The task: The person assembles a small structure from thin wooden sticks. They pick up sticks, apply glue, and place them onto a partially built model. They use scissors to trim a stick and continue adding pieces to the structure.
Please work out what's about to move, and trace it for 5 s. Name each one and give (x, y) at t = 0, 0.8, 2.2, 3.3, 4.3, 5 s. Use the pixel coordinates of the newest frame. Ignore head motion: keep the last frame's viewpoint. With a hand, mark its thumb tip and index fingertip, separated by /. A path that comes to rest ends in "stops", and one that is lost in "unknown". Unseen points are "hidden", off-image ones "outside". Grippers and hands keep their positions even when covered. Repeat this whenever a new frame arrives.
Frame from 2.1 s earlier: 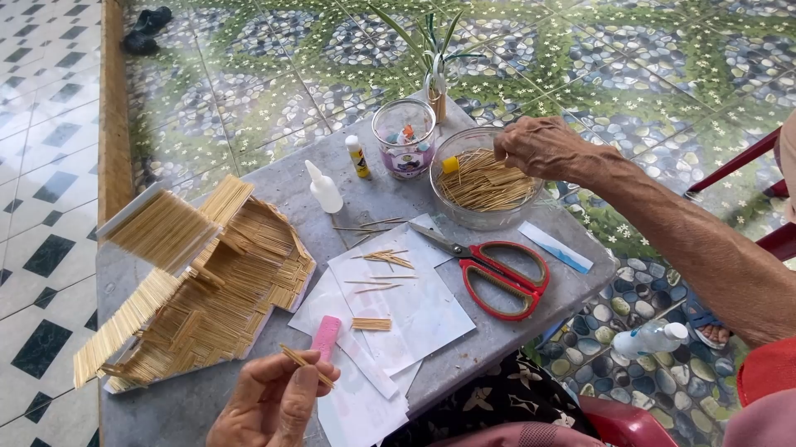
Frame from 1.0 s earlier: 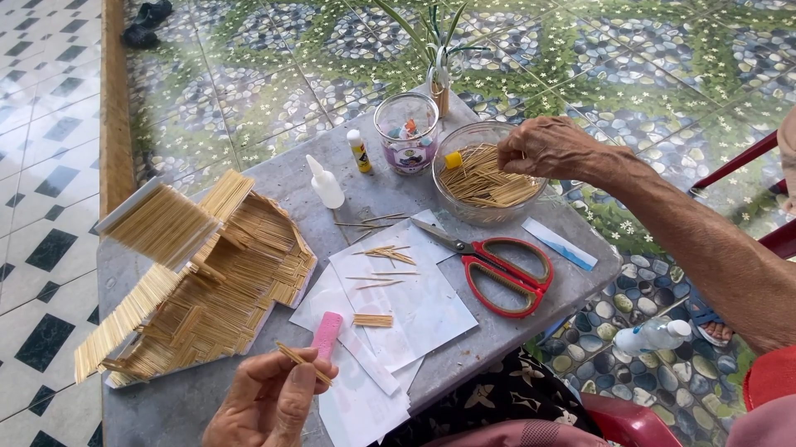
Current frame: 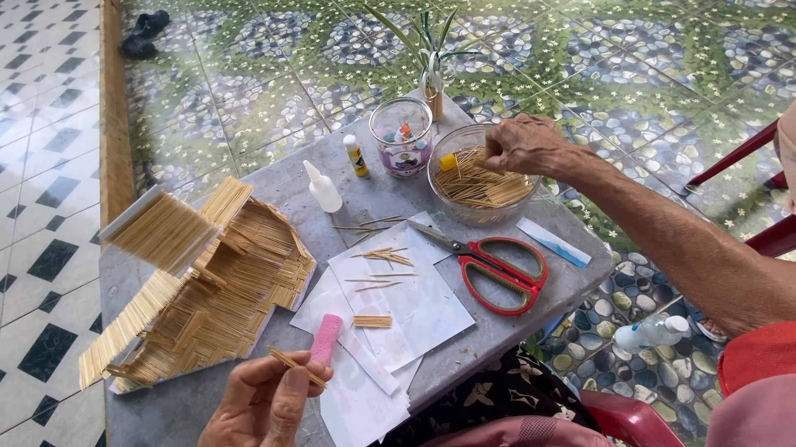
small stick panel with green and white backing: (506, 191) (506, 191) hidden hidden hidden (495, 166)
left hand: (296, 375)/(303, 360) (295, 373)/(302, 359) (306, 372)/(308, 362) (289, 370)/(293, 364) (287, 369)/(286, 366) (292, 370)/(296, 365)
right hand: (479, 162)/(496, 163) (479, 158)/(475, 156) (487, 166)/(489, 171) (490, 173)/(487, 165) (493, 174)/(491, 171) (489, 155)/(486, 157)

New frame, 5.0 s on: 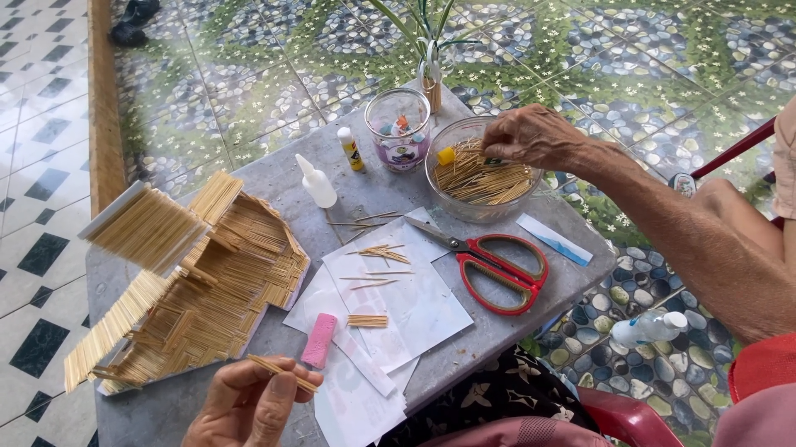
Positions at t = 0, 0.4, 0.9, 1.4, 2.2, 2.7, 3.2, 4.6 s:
small bunch of wooden sticks: (281, 374) (280, 375) (276, 374) (275, 374) (366, 388) (354, 413) (352, 393) (283, 399)
left hand: (284, 375)/(288, 370) (284, 375)/(288, 370) (280, 376)/(283, 369) (281, 373)/(283, 370) (369, 389)/(376, 383) (364, 399)/(369, 386) (359, 394)/(362, 378) (295, 398)/(291, 393)
right hand: (489, 150)/(486, 151) (493, 134)/(490, 138) (497, 177)/(509, 169) (495, 160)/(504, 164) (403, 357)/(374, 330) (343, 399)/(346, 390) (357, 333)/(342, 328) (413, 163)/(417, 140)

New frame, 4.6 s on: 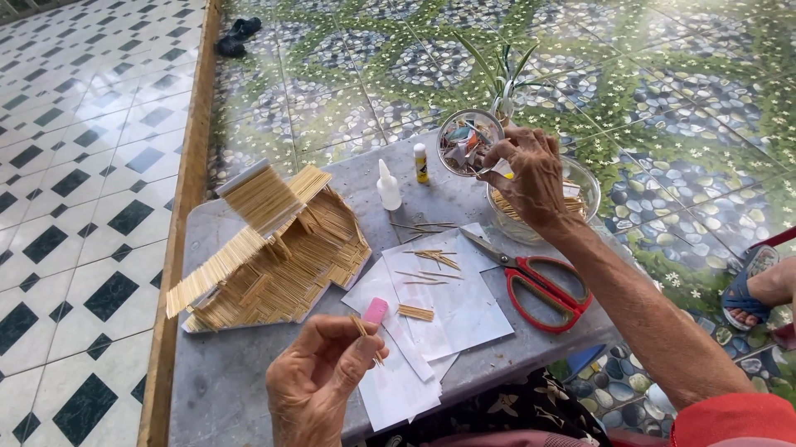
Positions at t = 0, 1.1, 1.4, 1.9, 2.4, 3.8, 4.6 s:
clear jar with purple label: (470, 144) (474, 160) (475, 163) (476, 148) (463, 190) (393, 314) (398, 317)
small bunch of wooden sticks: (366, 339) (362, 335) (361, 336) (366, 340) (370, 337) hidden (425, 347)
left hand: (377, 340)/(372, 337) (370, 336)/(366, 334) (371, 336)/(366, 333) (371, 341)/(366, 334) (375, 335)/(366, 327) (433, 348)/(412, 315) (417, 357)/(416, 369)
right hand: (481, 181)/(490, 161) (493, 185)/(494, 173) (496, 188)/(496, 176) (490, 185)/(494, 167) (484, 230)/(489, 214) (430, 352)/(431, 344) (439, 343)/(433, 350)

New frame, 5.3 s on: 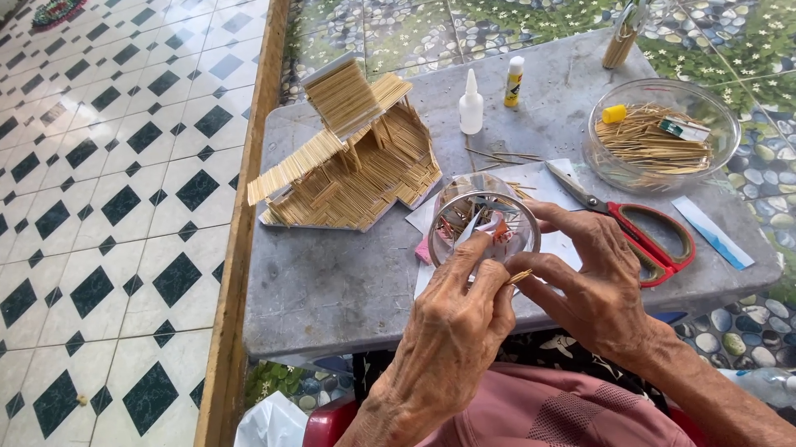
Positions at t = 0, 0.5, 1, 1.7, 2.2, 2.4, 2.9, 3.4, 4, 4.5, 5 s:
clear jar with purple label: (483, 223) (537, 163) (571, 59) (564, 67) stops
small bunch of wooden sticks: (519, 277) (522, 278) (479, 263) (484, 267) (505, 268) (625, 151) (675, 149) hidden hidden hidden hidden
small stick panel with green and white backing: (684, 129) (684, 129) (684, 129) (684, 129) (684, 129) (684, 129) (684, 129) (684, 129) (684, 129) (684, 126) (655, 158)
left hand: (503, 277)/(499, 282) (521, 284)/(515, 277) (482, 259)/(486, 264) (487, 263)/(497, 264) (500, 278)/(505, 276) (491, 269)/(504, 252) (489, 265)/(497, 258) (483, 265)/(491, 257) (482, 266)/(491, 259) (479, 267)/(488, 259) (475, 265)/(484, 257)
right hand: (510, 265)/(514, 261) (557, 215)/(571, 195) (579, 87)/(593, 62) (537, 181)/(530, 179) (509, 259)/(511, 258) (659, 144)/(662, 135) (694, 120)/(695, 131) (676, 132)/(684, 138) (658, 140)/(658, 117) (677, 122)/(678, 112) (662, 112)/(654, 114)

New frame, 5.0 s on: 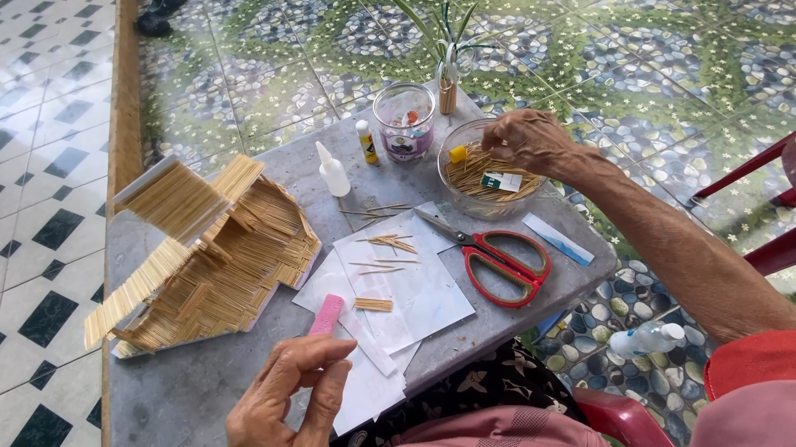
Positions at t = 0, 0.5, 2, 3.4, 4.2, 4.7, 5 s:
small stick panel with green and white backing: (501, 181) (501, 181) (501, 181) (483, 176) (491, 173) (489, 184) (495, 175)
few thin wooden sticks: hidden hidden (422, 327) (382, 344) (373, 343) stops
left hand: (346, 360)/(352, 348) (347, 362)/(354, 350) (426, 334)/(426, 329) (381, 342)/(379, 343) (369, 340)/(371, 338) stops
right hand: (492, 146)/(488, 148) (483, 160)/(481, 157) (444, 335)/(440, 335) (499, 182)/(502, 182) (492, 173)/(494, 162) (496, 181)/(494, 175) (496, 167)/(494, 171)

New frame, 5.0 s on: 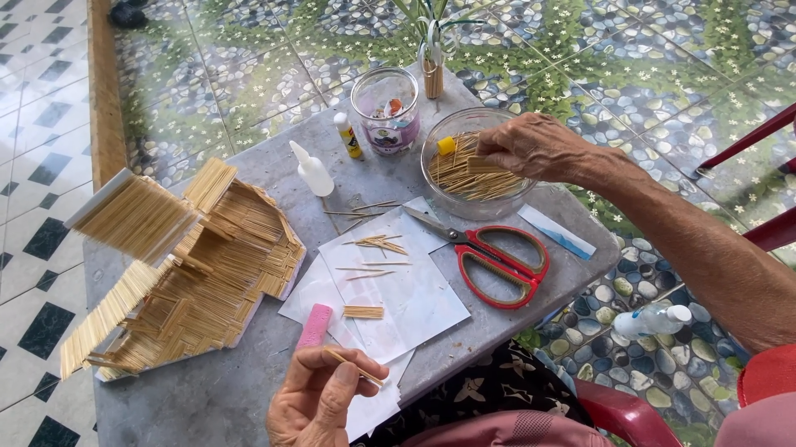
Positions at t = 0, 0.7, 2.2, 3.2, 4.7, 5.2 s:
few thin wooden sticks: (354, 366) (356, 367) (355, 372) (370, 371) (289, 389) (287, 388)
left hand: (351, 364)/(352, 362) (350, 365)/(353, 361) (353, 371)/(354, 365) (363, 353)/(363, 349) (290, 391)/(292, 392) (293, 397)/(296, 393)
right hand: (488, 158)/(486, 161) (492, 147)/(482, 149) (471, 154)/(472, 154) (457, 197)/(455, 192) (363, 293)/(361, 291) (284, 404)/(287, 387)

